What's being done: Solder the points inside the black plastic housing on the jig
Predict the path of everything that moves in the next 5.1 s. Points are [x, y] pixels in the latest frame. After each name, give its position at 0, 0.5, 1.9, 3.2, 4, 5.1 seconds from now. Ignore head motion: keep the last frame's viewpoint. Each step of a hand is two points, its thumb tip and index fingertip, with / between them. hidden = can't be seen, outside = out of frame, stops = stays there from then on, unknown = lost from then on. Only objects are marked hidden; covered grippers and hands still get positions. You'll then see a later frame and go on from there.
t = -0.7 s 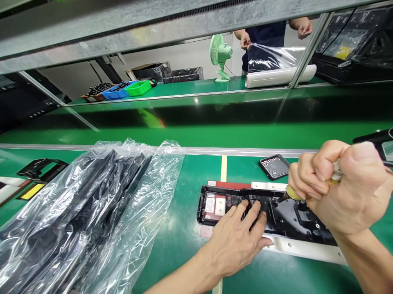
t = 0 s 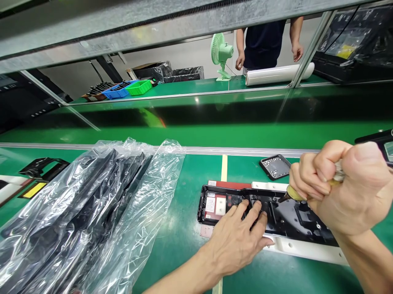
right hand: [355, 139]/[331, 179] [356, 141]/[332, 179] [353, 142]/[331, 178] [336, 148]/[331, 183] [340, 148]/[328, 184] [340, 149]/[329, 185]

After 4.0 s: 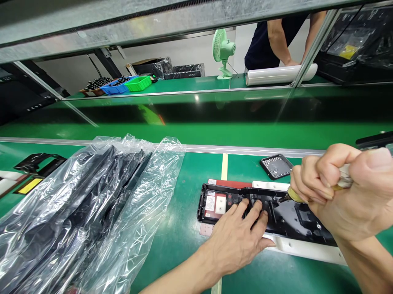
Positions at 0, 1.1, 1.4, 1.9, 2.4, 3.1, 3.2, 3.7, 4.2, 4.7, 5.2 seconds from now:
right hand: [349, 148]/[334, 184] [350, 148]/[334, 186] [360, 146]/[335, 186] [364, 146]/[337, 188] [361, 148]/[337, 188] [344, 147]/[332, 185] [346, 147]/[334, 186] [351, 147]/[335, 189] [353, 146]/[334, 187] [358, 149]/[339, 191] [357, 154]/[342, 192]

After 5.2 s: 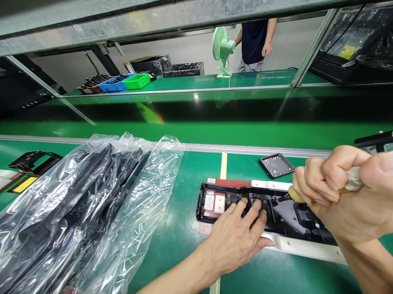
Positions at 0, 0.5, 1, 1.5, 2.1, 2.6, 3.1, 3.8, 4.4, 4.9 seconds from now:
right hand: [360, 152]/[343, 191] [364, 148]/[342, 190] [365, 148]/[342, 190] [361, 150]/[341, 190] [361, 152]/[343, 191] [369, 152]/[345, 192] [367, 155]/[344, 193] [367, 155]/[346, 193] [370, 154]/[343, 191] unknown

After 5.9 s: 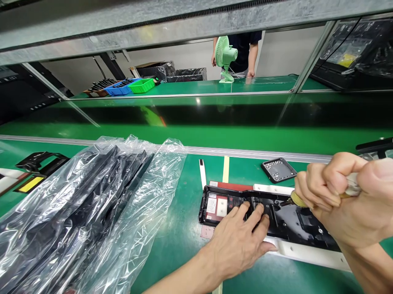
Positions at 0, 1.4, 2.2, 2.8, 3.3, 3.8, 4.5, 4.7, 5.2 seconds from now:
right hand: [363, 154]/[342, 194] [366, 159]/[346, 197] [365, 160]/[346, 196] [369, 163]/[350, 199] [373, 163]/[350, 199] [373, 161]/[351, 199] [364, 161]/[349, 199] [364, 161]/[349, 199] [368, 159]/[351, 202]

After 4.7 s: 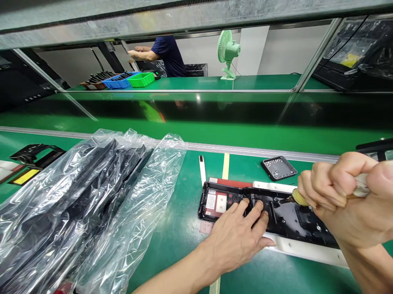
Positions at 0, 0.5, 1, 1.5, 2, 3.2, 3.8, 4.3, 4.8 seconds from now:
right hand: [372, 158]/[353, 197] [376, 156]/[355, 199] [356, 149]/[349, 189] [348, 145]/[344, 183] [335, 147]/[336, 180] [343, 146]/[334, 179] [346, 149]/[344, 183] [342, 153]/[344, 184] [351, 151]/[342, 189]

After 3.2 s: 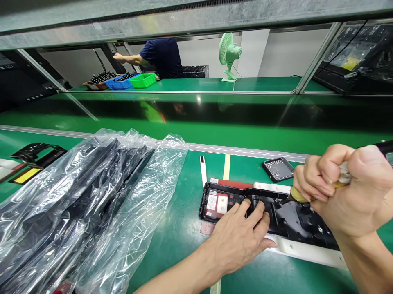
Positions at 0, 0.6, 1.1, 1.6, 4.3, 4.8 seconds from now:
yellow-handled soldering iron: [304, 192] [306, 192] [306, 193] [307, 191] outside outside
left hand: [275, 245]/[267, 214] [275, 245]/[267, 214] [276, 246]/[267, 214] [274, 247]/[266, 214] [259, 230]/[255, 214] [245, 214]/[244, 207]
right hand: [346, 147]/[336, 180] [348, 150]/[346, 184] [345, 153]/[347, 184] [353, 152]/[344, 190] unknown

